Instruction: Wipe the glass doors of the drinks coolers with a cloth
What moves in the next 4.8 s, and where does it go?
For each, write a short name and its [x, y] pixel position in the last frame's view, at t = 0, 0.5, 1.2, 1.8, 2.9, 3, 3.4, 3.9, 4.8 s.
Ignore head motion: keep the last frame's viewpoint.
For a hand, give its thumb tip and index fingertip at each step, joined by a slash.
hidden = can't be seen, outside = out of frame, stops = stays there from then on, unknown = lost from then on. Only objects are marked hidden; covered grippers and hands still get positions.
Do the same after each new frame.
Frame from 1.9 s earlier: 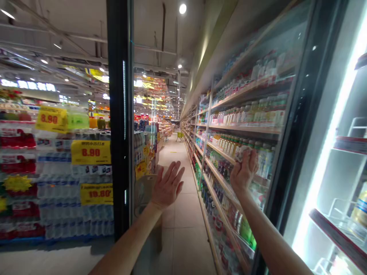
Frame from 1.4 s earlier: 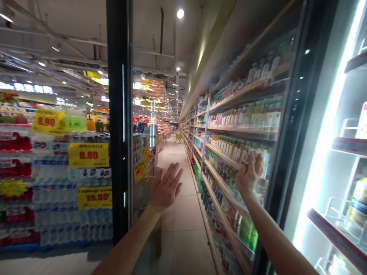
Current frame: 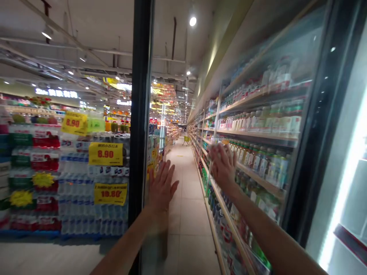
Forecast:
crumpled white cloth: [217, 151] [198, 173] [248, 172] [242, 204] [220, 213] [238, 213] [238, 221] [259, 216] [252, 226]
left hand: [177, 180]/[175, 166] [171, 182]/[173, 169] [171, 184]/[173, 170] [173, 205]/[175, 194] [170, 196]/[173, 187] [169, 203]/[172, 194] [167, 210]/[171, 200] [164, 225]/[166, 217] [169, 223]/[166, 210]
right hand: [214, 162]/[209, 149] [202, 180]/[191, 173] [239, 183]/[239, 170] [234, 214]/[233, 199] [219, 222]/[212, 208] [230, 219]/[229, 205] [228, 230]/[228, 217] [249, 220]/[255, 210] [240, 224]/[246, 214]

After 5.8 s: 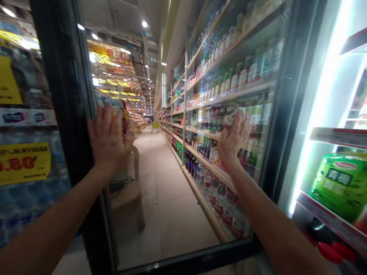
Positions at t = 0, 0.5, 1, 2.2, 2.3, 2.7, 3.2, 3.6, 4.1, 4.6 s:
crumpled white cloth: [235, 118] [243, 113] [235, 136] [164, 133] [164, 130] [162, 118] [177, 132] [178, 161] [185, 146] [198, 139]
left hand: [135, 133]/[121, 111] [131, 135]/[118, 112] [131, 137]/[115, 111] [174, 140]/[171, 122] unknown
right hand: [221, 130]/[232, 112] [232, 125]/[237, 109] [227, 149]/[229, 133] [192, 158]/[196, 138] [191, 158]/[193, 140] [203, 153]/[204, 136] [209, 148]/[217, 130] [210, 148]/[217, 130] [209, 148]/[216, 130] [214, 149]/[219, 132]

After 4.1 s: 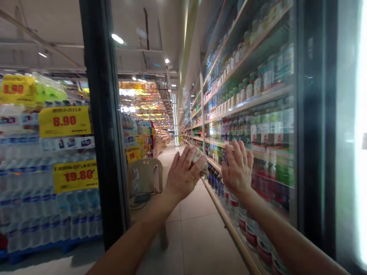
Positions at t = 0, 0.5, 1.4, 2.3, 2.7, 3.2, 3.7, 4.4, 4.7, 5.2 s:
crumpled white cloth: [196, 161] [208, 154] [257, 131] [291, 166] [232, 182] [246, 187] [232, 193] [244, 152] [201, 174] [175, 186]
left hand: [193, 168]/[199, 154] [207, 164]/[211, 149] [177, 160]/[171, 141] [173, 174]/[175, 160] [165, 184]/[166, 171] [163, 185]/[165, 172] [164, 182]/[165, 170] [165, 180]/[167, 168] [162, 180]/[164, 167] [149, 179]/[146, 165]
right hand: [222, 162]/[226, 144] [226, 163]/[229, 146] [248, 142]/[249, 127] [271, 174]/[274, 158] [235, 194]/[227, 181] [244, 201]/[238, 187] [236, 205]/[230, 191] [234, 168]/[235, 153] [206, 185]/[198, 176] [181, 193]/[172, 186]

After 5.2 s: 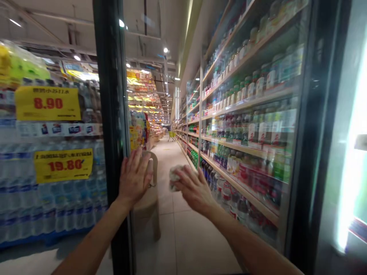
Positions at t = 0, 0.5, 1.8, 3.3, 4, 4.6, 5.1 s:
crumpled white cloth: [178, 177] [152, 207] [287, 201] [269, 168] [235, 163] [206, 173] [221, 161]
left hand: [151, 169]/[150, 154] [142, 172]/[146, 156] [154, 195]/[154, 184] [155, 196]/[155, 185] [154, 196]/[154, 185] [153, 196]/[154, 185] [168, 179]/[165, 166]
right hand: [184, 184]/[175, 177] [157, 217]/[149, 210] [270, 208]/[277, 194] [254, 179]/[255, 166] [231, 176]/[232, 161] [217, 180]/[210, 169] [226, 171]/[220, 160]

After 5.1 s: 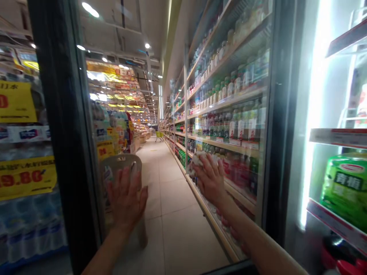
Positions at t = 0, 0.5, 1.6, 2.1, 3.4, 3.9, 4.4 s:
crumpled white cloth: [201, 162] [189, 175] [174, 170] [184, 167] [216, 148] [204, 155] [188, 162]
left hand: [146, 185]/[140, 172] [145, 185]/[140, 171] [144, 187]/[139, 173] [144, 187]/[139, 174] [155, 165]/[148, 149] stops
right hand: [206, 171]/[200, 160] [200, 180]/[190, 171] [186, 174]/[175, 168] [195, 171]/[186, 162] [216, 161]/[214, 147] [211, 162]/[207, 151] [198, 167]/[190, 157]

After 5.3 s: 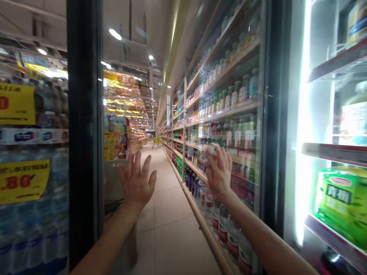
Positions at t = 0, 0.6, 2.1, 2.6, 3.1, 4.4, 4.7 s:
crumpled white cloth: [209, 154] [197, 157] [198, 164] [197, 158] [187, 158] [123, 169] [162, 174]
left hand: [154, 171]/[151, 155] [152, 174]/[149, 158] [197, 162]/[198, 149] [199, 162]/[198, 150] [184, 156]/[182, 139] [127, 183]/[129, 165] [159, 179]/[166, 164]
right hand: [213, 166]/[209, 154] [202, 168]/[195, 158] [194, 171]/[208, 150] [207, 168]/[214, 151] [204, 169]/[209, 152] [204, 169]/[209, 152] [205, 170]/[207, 154]

